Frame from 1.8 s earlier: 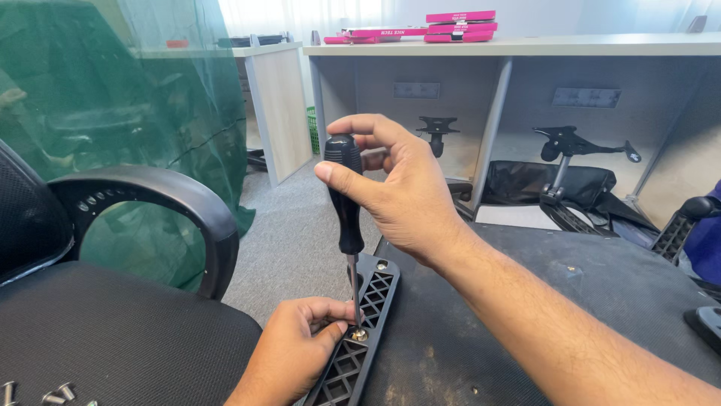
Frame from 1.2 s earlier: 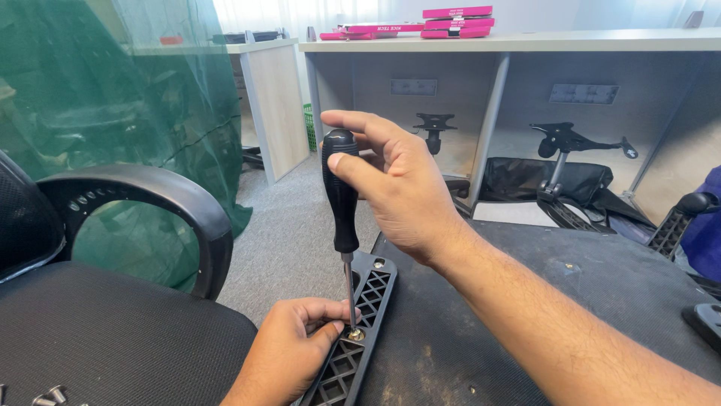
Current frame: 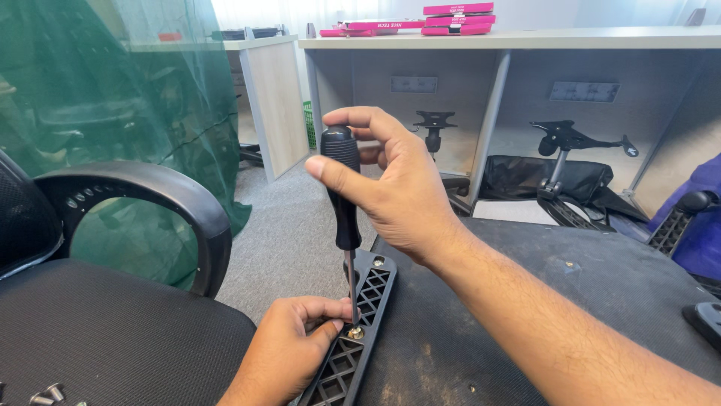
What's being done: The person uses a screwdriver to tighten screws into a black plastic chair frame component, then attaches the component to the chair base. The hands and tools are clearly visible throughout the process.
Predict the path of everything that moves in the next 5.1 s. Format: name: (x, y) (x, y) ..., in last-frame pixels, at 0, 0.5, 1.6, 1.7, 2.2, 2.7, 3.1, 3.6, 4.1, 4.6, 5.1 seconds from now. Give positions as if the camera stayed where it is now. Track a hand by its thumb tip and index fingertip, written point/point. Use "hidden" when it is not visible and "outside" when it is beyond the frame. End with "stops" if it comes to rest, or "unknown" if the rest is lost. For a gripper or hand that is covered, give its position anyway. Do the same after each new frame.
right hand: (317, 167)/(324, 126) (317, 170)/(329, 129) (329, 156)/(328, 119) (330, 151)/(330, 117) (330, 147)/(328, 111) (316, 167)/(329, 121) (316, 169)/(333, 120) (326, 165)/(340, 114) (329, 150)/(336, 121) (338, 142)/(336, 116) (330, 151)/(325, 116)

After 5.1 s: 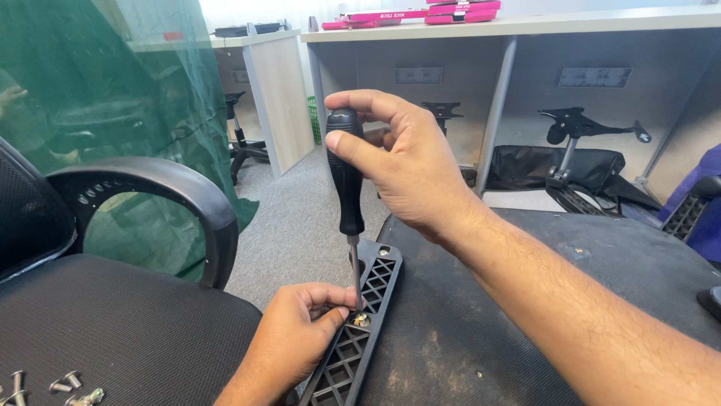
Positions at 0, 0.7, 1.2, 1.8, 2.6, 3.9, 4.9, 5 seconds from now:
right hand: (329, 143)/(323, 108) (322, 148)/(323, 113) (323, 146)/(333, 109) (323, 146)/(331, 114) (348, 137)/(337, 112) (329, 139)/(336, 111) (329, 140)/(337, 114) (325, 137)/(329, 106)

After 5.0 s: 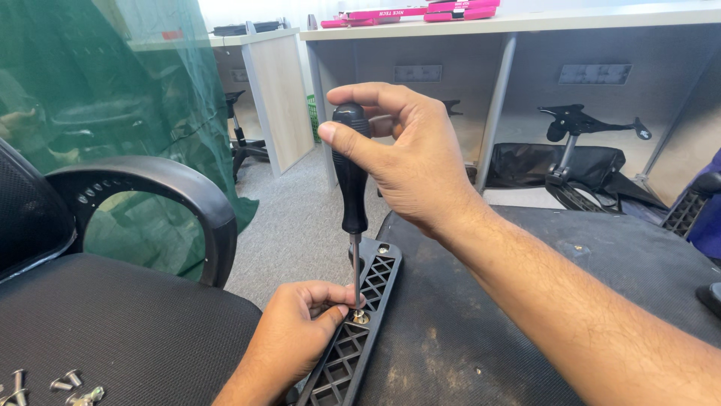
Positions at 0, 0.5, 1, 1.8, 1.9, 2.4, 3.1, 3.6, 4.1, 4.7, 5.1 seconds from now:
black-handled screwdriver: (354, 208) (355, 207) (344, 208) (347, 203) (345, 204) (346, 203) (352, 197) (360, 191) (348, 198) stops
left hand: (347, 307)/(356, 302) (345, 308)/(357, 298) (346, 307)/(357, 301) (343, 307)/(354, 299) (344, 305)/(353, 297) (343, 308)/(352, 303) (355, 315)/(358, 310) (367, 310)/(349, 305) (352, 311)/(358, 311) stops
right hand: (323, 134)/(326, 103) (332, 130)/(334, 103) (316, 132)/(310, 105) (314, 131)/(315, 103) (317, 131)/(314, 103) (328, 129)/(320, 100) (342, 120)/(331, 84) (349, 113)/(338, 80) (331, 126)/(327, 89) (314, 148)/(318, 95) (315, 142)/(318, 101)

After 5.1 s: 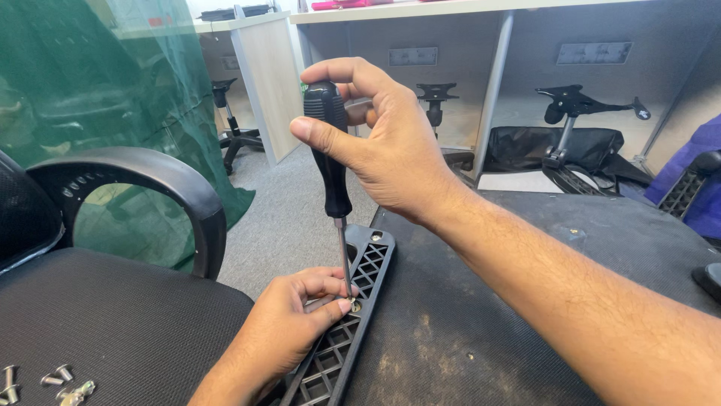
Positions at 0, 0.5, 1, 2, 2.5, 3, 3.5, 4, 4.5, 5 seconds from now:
right hand: (301, 128)/(305, 85) (311, 116)/(307, 77) (303, 122)/(303, 75) (313, 109)/(298, 78) (318, 107)/(303, 73) (293, 124)/(306, 78) (288, 138)/(299, 78) (304, 121)/(302, 77) (315, 110)/(302, 72) (310, 103)/(298, 76)

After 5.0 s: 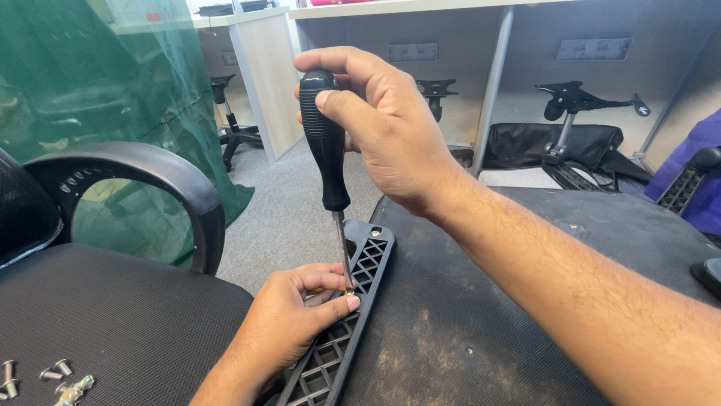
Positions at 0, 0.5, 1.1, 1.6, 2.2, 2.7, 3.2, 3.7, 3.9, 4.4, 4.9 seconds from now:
left hand: (353, 304)/(350, 291) (355, 303)/(352, 291) (356, 303)/(354, 291) (355, 302)/(352, 296) (355, 302)/(354, 291) (353, 303)/(351, 290) (355, 302)/(353, 291) (357, 302)/(339, 307) (362, 297)/(338, 308) (359, 297)/(346, 301) (360, 300)/(353, 296)
right hand: (311, 95)/(299, 68) (314, 103)/(300, 70) (299, 109)/(298, 71) (293, 118)/(301, 71) (291, 124)/(297, 77) (297, 104)/(305, 70) (299, 116)/(303, 72) (293, 122)/(299, 71) (314, 115)/(294, 71) (314, 108)/(301, 70) (319, 101)/(302, 62)

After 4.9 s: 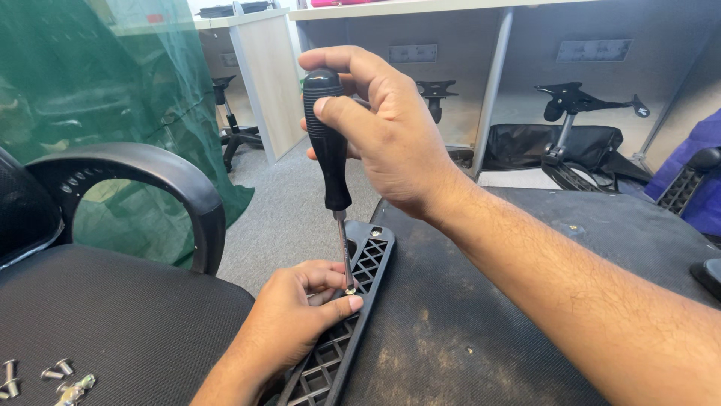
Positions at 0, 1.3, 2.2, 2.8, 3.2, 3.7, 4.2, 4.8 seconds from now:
left hand: (361, 300)/(354, 297) (357, 303)/(351, 294) (361, 298)/(346, 299) (364, 291)/(335, 297) (353, 296)/(347, 291) (363, 290)/(336, 292) (360, 298)/(357, 287) (353, 296)/(335, 297)
right hand: (320, 103)/(304, 63) (297, 120)/(300, 65) (300, 123)/(300, 58) (305, 109)/(295, 51) (285, 129)/(287, 56) (287, 137)/(294, 62) (287, 132)/(292, 57) (303, 120)/(303, 51)

